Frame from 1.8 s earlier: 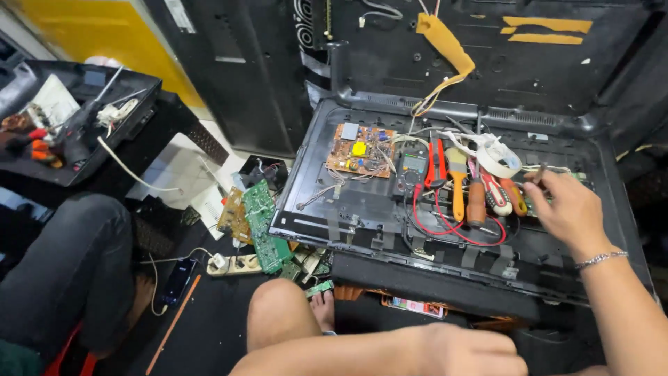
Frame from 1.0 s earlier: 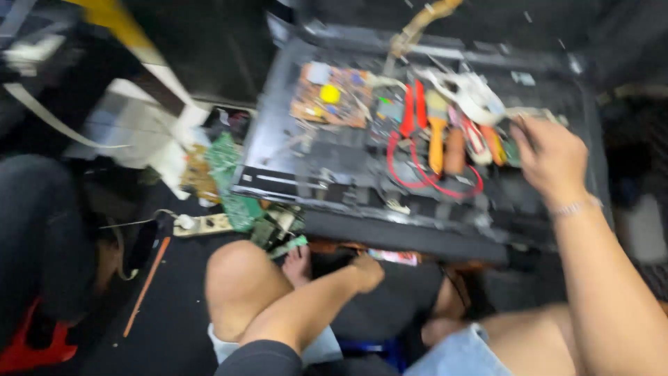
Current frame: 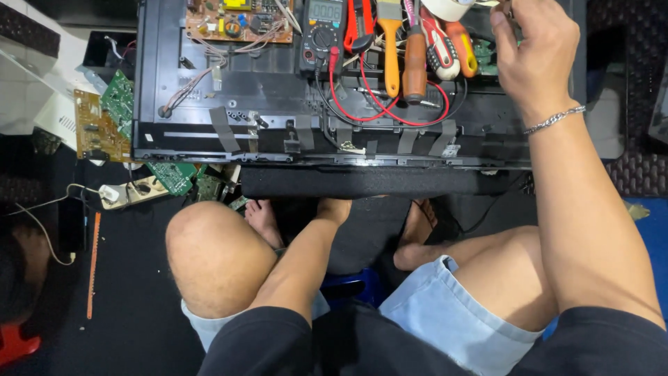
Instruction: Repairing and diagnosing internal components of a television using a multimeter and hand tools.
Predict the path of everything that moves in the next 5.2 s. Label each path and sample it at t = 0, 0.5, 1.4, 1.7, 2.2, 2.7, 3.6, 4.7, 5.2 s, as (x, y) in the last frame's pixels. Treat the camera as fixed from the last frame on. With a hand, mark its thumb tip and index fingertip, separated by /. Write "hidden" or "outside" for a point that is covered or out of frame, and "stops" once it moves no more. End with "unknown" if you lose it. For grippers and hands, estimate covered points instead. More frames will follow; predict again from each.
metal tweezers: (519, 0) outside (428, 13) (429, 9) outside (408, 25) (413, 28) (424, 23) (437, 13)
left hand: (339, 219)/(352, 197) (351, 230)/(357, 221) (380, 57)/(377, 15) (384, 47)/(386, 36) (357, 31)/(358, 31) (387, 49)/(391, 26) (387, 59)/(381, 44) (383, 57)/(378, 46) (376, 47)/(371, 23)
right hand: (502, 17)/(506, 25) outside (409, 20)/(413, 10) (410, 11)/outside outside (431, 2)/(432, 0) (400, 32)/(401, 24) (412, 27)/(409, 24) (424, 9)/(421, 16)

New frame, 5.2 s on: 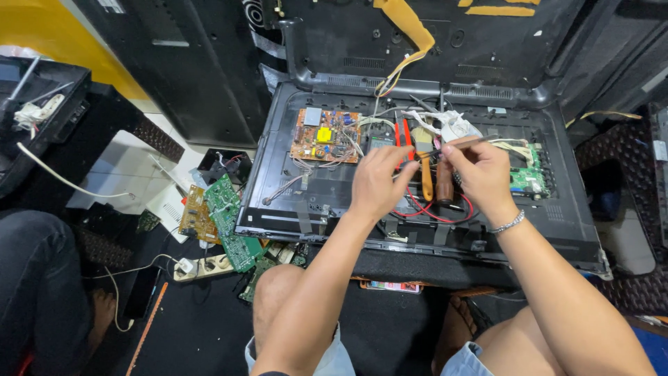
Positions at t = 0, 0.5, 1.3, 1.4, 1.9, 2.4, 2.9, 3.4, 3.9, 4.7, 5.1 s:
left hand: (415, 165)/(412, 151) (395, 166)/(393, 154) stops

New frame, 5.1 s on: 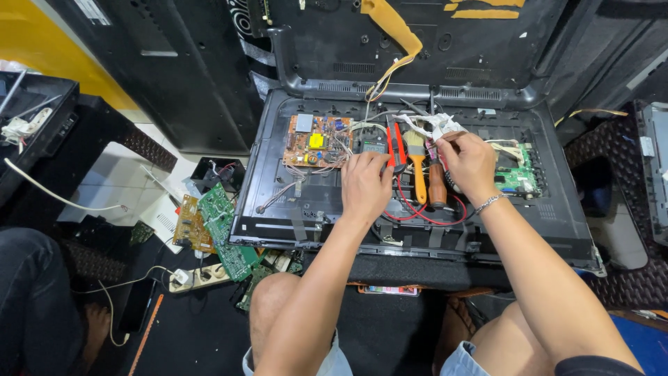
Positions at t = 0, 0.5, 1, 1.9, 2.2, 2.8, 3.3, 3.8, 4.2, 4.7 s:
metal tweezers: (449, 138) (458, 133) (462, 131) (460, 130) (453, 134) (456, 135) (456, 138) (465, 131) (463, 131) (433, 139)
left hand: (389, 170)/(389, 160) (389, 170)/(388, 159) (389, 170)/(388, 159) (390, 169)/(389, 158) (391, 169)/(390, 158) (393, 169)/(391, 159) (404, 169)/(403, 159) (406, 168)/(405, 159) (413, 169)/(409, 156) (410, 167)/(409, 155)
right hand: (439, 140)/(445, 148) (452, 134)/(451, 141) (452, 134)/(452, 138) (450, 135)/(450, 143) (444, 140)/(449, 145) (447, 139)/(449, 147) (446, 141)/(449, 144) (450, 138)/(449, 143) (446, 138)/(443, 144) (436, 150)/(439, 141)

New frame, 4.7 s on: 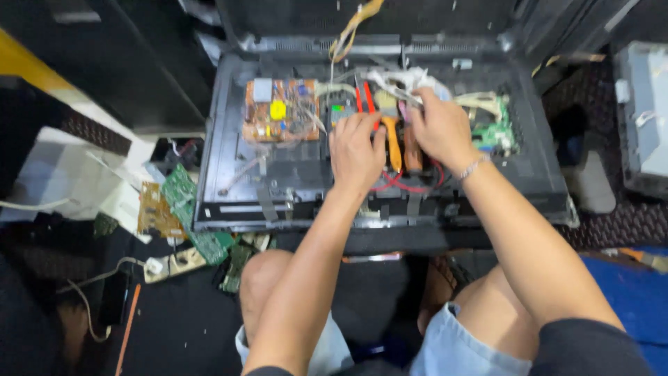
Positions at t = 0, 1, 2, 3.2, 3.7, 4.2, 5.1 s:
metal tweezers: (407, 97) (410, 108) (482, 60) (416, 120) (419, 115) (414, 108) hidden
left hand: (384, 131)/(381, 118) (402, 126)/(408, 122) (386, 111)/(384, 114) (392, 108)/(393, 107) (407, 114)/(403, 116) (388, 108)/(393, 113) (391, 104)/(393, 115)
right hand: (410, 110)/(413, 100) (425, 99)/(442, 109) (454, 69)/(451, 74) (408, 113)/(403, 106) (408, 117)/(405, 111) (400, 115)/(393, 101) (400, 104)/(398, 101)

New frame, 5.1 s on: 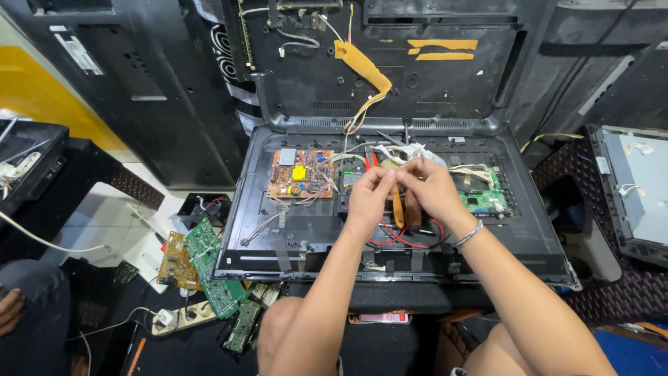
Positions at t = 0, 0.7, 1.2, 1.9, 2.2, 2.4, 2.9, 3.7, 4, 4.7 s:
digital multimeter: (350, 186) (350, 186) (350, 186) (353, 182) (352, 183) (353, 184) (352, 183) (339, 185) (337, 184) (338, 195)
wire harness wrapped in yellow tape: (382, 85) (382, 85) (382, 85) (382, 85) (382, 85) (382, 85) (382, 85) (386, 81) (390, 81) (375, 98)
left hand: (393, 172)/(395, 180) (322, 159)/(341, 177) (404, 193)/(400, 210) (361, 190)/(354, 195) (358, 193)/(345, 194) (358, 193)/(344, 193) (345, 185)/(342, 179) (363, 213)/(354, 206) (362, 207)/(350, 202) (341, 171)/(352, 164)
right hand: (401, 171)/(399, 169) (452, 156)/(451, 165) (394, 175)/(392, 181) (402, 185)/(420, 171) (427, 170)/(432, 156) (421, 163)/(429, 146) (397, 187)/(394, 167) (367, 138)/(358, 139) (405, 86)/(398, 79) (418, 181)/(409, 169)

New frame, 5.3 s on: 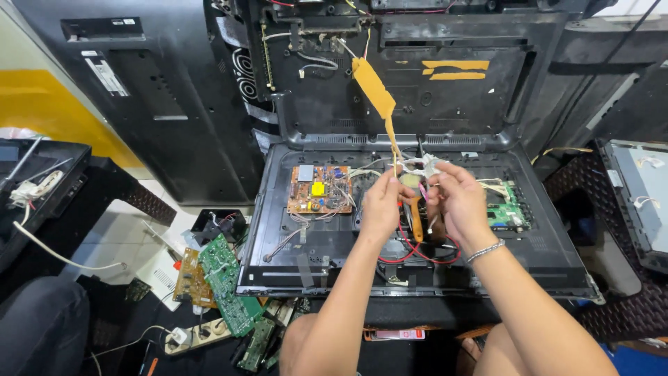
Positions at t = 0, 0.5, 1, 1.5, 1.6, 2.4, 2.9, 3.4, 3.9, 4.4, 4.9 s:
orange and yellow handled tool: (465, 210) (465, 210) (465, 210) (465, 210) hidden hidden hidden hidden (428, 199) (444, 206) (442, 193)
left hand: (390, 181)/(401, 168) (387, 186)/(394, 181) (365, 184)/(377, 183) (393, 185)/(404, 187) (387, 184)/(399, 185) (363, 185)/(375, 184) (363, 208)/(362, 213) (373, 208)/(371, 203) (374, 208)/(371, 203) (377, 206)/(376, 203) (375, 203)/(376, 207)
right hand: (437, 179)/(433, 168) (393, 201)/(391, 189) (403, 208)/(395, 200) (415, 205)/(408, 202) (416, 202)/(410, 202) (419, 208)/(412, 189) (421, 216)/(440, 195) (413, 216)/(427, 199) (432, 210)/(420, 189) (464, 222)/(445, 192) (401, 229)/(401, 216)

